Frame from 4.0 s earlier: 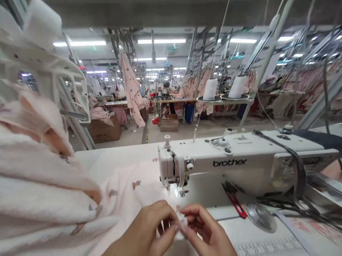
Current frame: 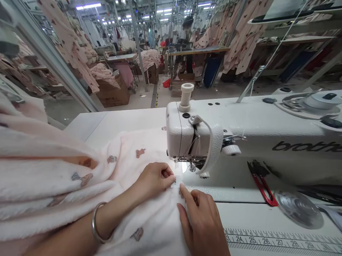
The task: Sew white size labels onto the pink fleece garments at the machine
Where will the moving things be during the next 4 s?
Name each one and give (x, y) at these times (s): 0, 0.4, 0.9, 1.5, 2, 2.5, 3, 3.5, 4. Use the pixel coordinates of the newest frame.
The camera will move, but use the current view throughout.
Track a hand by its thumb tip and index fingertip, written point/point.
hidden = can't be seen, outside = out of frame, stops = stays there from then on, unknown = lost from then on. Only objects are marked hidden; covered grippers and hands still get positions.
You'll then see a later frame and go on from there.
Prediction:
pink fleece garment: (96, 181) (98, 179) (91, 186) (91, 182) (92, 182) (89, 183) (88, 181) stops
white size label: (175, 181) (175, 181) (174, 180) (176, 179) (176, 180) (175, 169) stops
left hand: (175, 178)/(173, 182) (175, 177)/(171, 180) (160, 188)/(169, 179) (160, 201)/(177, 186) (161, 200)/(179, 186) (163, 189)/(175, 178) (163, 187)/(176, 174) stops
right hand: (182, 206)/(182, 185) (182, 205)/(181, 186) (183, 203)/(181, 185) (183, 204)/(181, 185) (191, 196)/(185, 183) (203, 187)/(181, 170) (196, 190)/(178, 173) (209, 197)/(185, 174) (200, 192)/(179, 173)

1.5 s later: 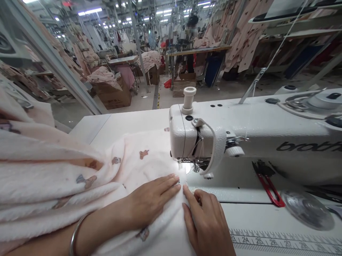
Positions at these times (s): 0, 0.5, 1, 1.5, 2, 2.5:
white size label: (180, 180) (181, 181) (180, 170) stops
left hand: (166, 201)/(181, 187) (166, 201)/(184, 187) (168, 190)/(180, 178) (168, 188)/(180, 175) stops
right hand: (188, 205)/(186, 186) (196, 197)/(190, 184) (208, 188)/(185, 170) (201, 191)/(182, 174) (214, 197)/(189, 175) (205, 193)/(183, 174)

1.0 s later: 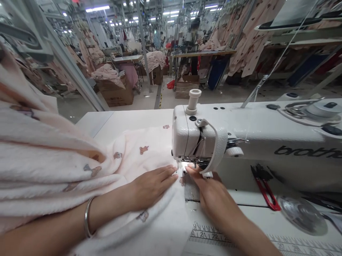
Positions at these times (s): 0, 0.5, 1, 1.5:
right hand: (206, 188)/(184, 170) (198, 190)/(181, 173) (211, 197)/(188, 174) (202, 193)/(182, 173)

